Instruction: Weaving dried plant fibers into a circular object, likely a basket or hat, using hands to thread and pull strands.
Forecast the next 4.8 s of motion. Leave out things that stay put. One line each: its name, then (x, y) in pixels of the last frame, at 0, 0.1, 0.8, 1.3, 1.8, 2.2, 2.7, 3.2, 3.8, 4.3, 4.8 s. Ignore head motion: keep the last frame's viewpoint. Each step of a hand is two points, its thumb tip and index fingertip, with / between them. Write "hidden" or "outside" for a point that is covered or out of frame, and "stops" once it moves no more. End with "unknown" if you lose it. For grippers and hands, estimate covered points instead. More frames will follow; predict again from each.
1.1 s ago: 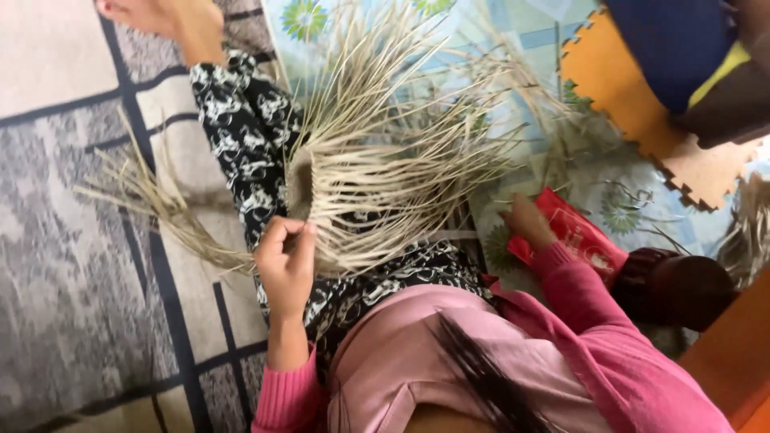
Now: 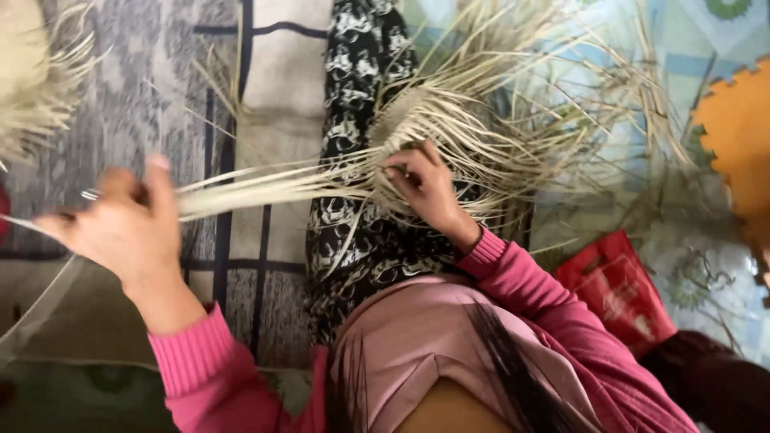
partly woven straw basket with long loose fibers: (415, 138) (406, 143) (387, 153) (385, 150) (379, 150) (386, 139) (378, 141) (387, 143) (385, 151) (380, 153) (378, 149)
left hand: (165, 155)/(145, 187) (146, 146)/(115, 172) (369, 164)/(371, 165) (386, 171)/(391, 176) (383, 168)/(391, 166) (369, 158)/(375, 158) (343, 153)/(353, 161) (372, 165)/(382, 162) (376, 170)/(370, 175) (387, 182)/(396, 180) (368, 175)/(377, 176)
right hand: (389, 173)/(388, 162) (385, 178)/(383, 168) (387, 184)/(377, 157) (395, 149)/(386, 147) (369, 142)/(384, 150) (388, 201)/(392, 204) (524, 168)/(532, 191) (437, 159)/(435, 138) (378, 163)/(376, 158) (365, 157)/(386, 162) (373, 211)/(382, 210)

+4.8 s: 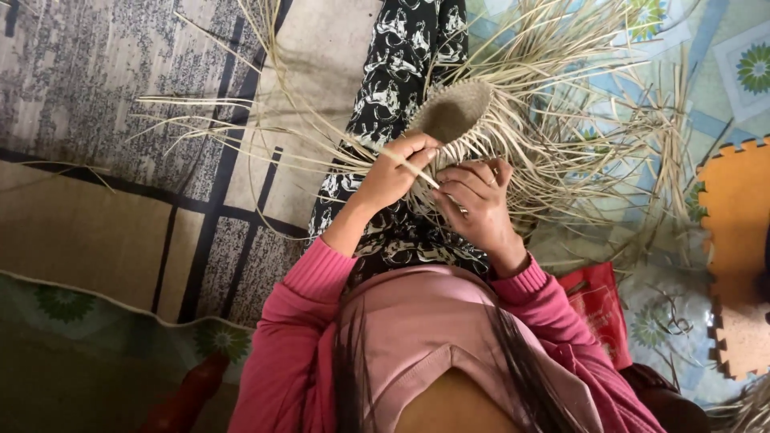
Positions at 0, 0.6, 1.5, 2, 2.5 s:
partly woven straw basket with long loose fibers: (455, 130) (472, 121) (461, 135) stops
left hand: (433, 152)/(441, 156) (437, 137)/(440, 151) (427, 163)/(434, 161) (448, 172)/(448, 179) (442, 162)/(451, 164)
right hand: (429, 189)/(439, 191) (599, 188)/(597, 200) (435, 175)/(446, 147) (456, 146)/(463, 151) (459, 146)/(466, 162)

